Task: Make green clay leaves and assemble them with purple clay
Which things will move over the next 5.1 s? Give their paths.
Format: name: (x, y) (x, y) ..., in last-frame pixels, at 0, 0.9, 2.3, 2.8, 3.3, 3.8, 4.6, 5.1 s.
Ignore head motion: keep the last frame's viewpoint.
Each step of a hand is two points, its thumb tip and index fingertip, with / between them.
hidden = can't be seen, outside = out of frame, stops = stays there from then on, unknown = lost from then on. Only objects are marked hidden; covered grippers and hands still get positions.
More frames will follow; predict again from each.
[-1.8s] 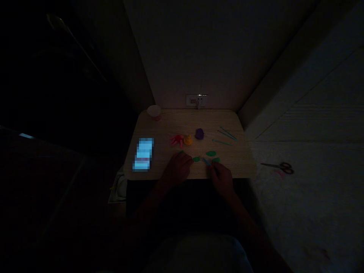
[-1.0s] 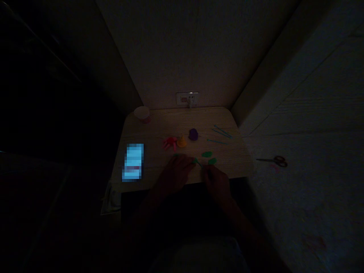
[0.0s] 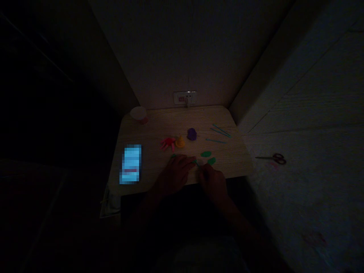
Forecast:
teal plastic sculpting knife: (200, 166) (200, 167) (199, 168) (200, 168) (201, 166) (201, 167) (206, 157) (202, 154)
right hand: (202, 171)/(201, 172) (201, 172)/(200, 172) (201, 173)/(200, 173) (202, 172)/(201, 172) (205, 170)/(204, 170) (204, 172)/(203, 172) (210, 165)/(203, 157) (202, 162)/(199, 161)

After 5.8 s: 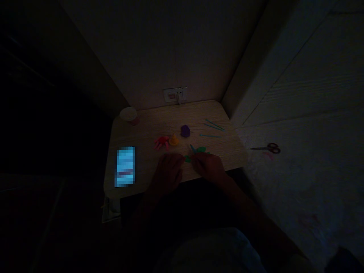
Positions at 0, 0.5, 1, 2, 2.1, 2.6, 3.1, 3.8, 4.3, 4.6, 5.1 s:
teal plastic sculpting knife: (194, 151) (196, 157) (193, 161) (192, 162) (192, 162) (192, 165) (197, 160) stops
right hand: (196, 161)/(190, 159) (202, 163)/(200, 160) (196, 168)/(197, 165) (195, 169)/(196, 165) (195, 169)/(196, 166) (196, 173)/(197, 171) (202, 167)/(201, 165) (203, 166)/(200, 166) (202, 165)/(199, 165) (202, 164)/(199, 164) (202, 162)/(199, 163)

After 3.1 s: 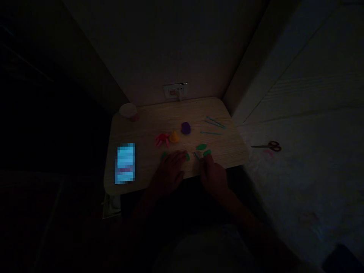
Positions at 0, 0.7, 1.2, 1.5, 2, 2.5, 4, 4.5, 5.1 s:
teal plastic sculpting knife: (197, 157) (196, 159) (195, 158) (195, 157) (196, 156) (196, 157) (196, 154) (198, 151) (191, 152)
right hand: (202, 164)/(202, 162) (203, 163)/(200, 163) (203, 162)/(199, 162) (202, 161)/(199, 161) (202, 159)/(200, 160) (203, 158)/(201, 160) (203, 155)/(201, 156) (203, 153)/(202, 155) (191, 153)/(187, 151)

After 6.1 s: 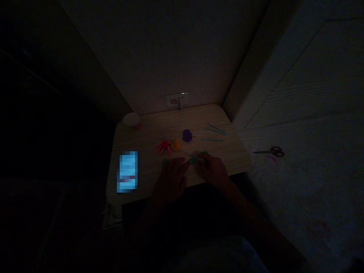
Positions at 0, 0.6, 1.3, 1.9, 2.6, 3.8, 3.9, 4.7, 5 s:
teal plastic sculpting knife: (196, 157) (201, 162) (198, 162) (200, 162) (202, 159) (222, 133) (223, 136) (237, 170) (194, 186)
green clay lump: (166, 162) (166, 162) (166, 162) (166, 162) (166, 162) (166, 162) (166, 162) (178, 176) (185, 180)
left hand: (184, 178)/(191, 162) (185, 178)/(193, 162) (187, 178)/(196, 163) (188, 179)/(197, 163) (188, 177)/(197, 161) (178, 157)/(177, 144) (175, 162)/(172, 149) (182, 182)/(185, 180) (188, 187)/(189, 186)
right hand: (199, 161)/(196, 159) (203, 164)/(206, 170) (204, 166)/(206, 171) (205, 165)/(208, 171) (206, 162)/(209, 167) (226, 135)/(223, 138) (227, 140)/(223, 143) (228, 168)/(238, 178) (183, 191)/(185, 188)

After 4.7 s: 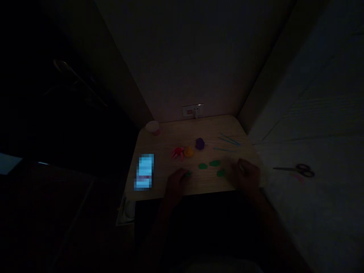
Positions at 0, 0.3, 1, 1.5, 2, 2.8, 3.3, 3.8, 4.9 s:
teal plastic sculpting knife: (239, 166) (198, 178) (216, 167) (209, 170) (205, 169) (202, 169) (202, 170) (199, 167) (202, 168)
green clay lump: (185, 175) (191, 178) (162, 169) (182, 169) (181, 164) stops
small green clay piece: hidden hidden (208, 167) (193, 169) (188, 171) (187, 172) (188, 173) (190, 174) (188, 171)
left hand: (188, 175)/(190, 174) (192, 180)/(194, 179) (164, 166)/(171, 167) (178, 174)/(184, 167) (184, 173)/(186, 172) (187, 174)/(189, 173) (190, 176)/(189, 172) (188, 175)/(188, 176) (188, 173)/(188, 171)
right hand: (231, 163)/(241, 175) (187, 180)/(189, 179) (204, 164)/(198, 171) (195, 169)/(193, 167) (189, 173)/(190, 172) (186, 175)/(188, 173) (189, 171)/(191, 176) (194, 167)/(196, 178) (189, 170)/(189, 172)

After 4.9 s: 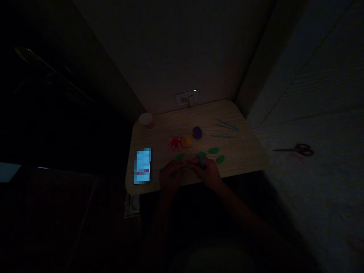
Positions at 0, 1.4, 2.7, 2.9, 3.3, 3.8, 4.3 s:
teal plastic sculpting knife: (202, 161) (198, 159) (197, 156) (196, 156) (197, 155) (196, 154) (195, 158)
right hand: (188, 164)/(188, 165) (184, 163)/(186, 165) (185, 160)/(187, 163) (186, 159)/(187, 164) (186, 159)/(188, 164) (186, 158)/(187, 162) (183, 165)/(183, 159)

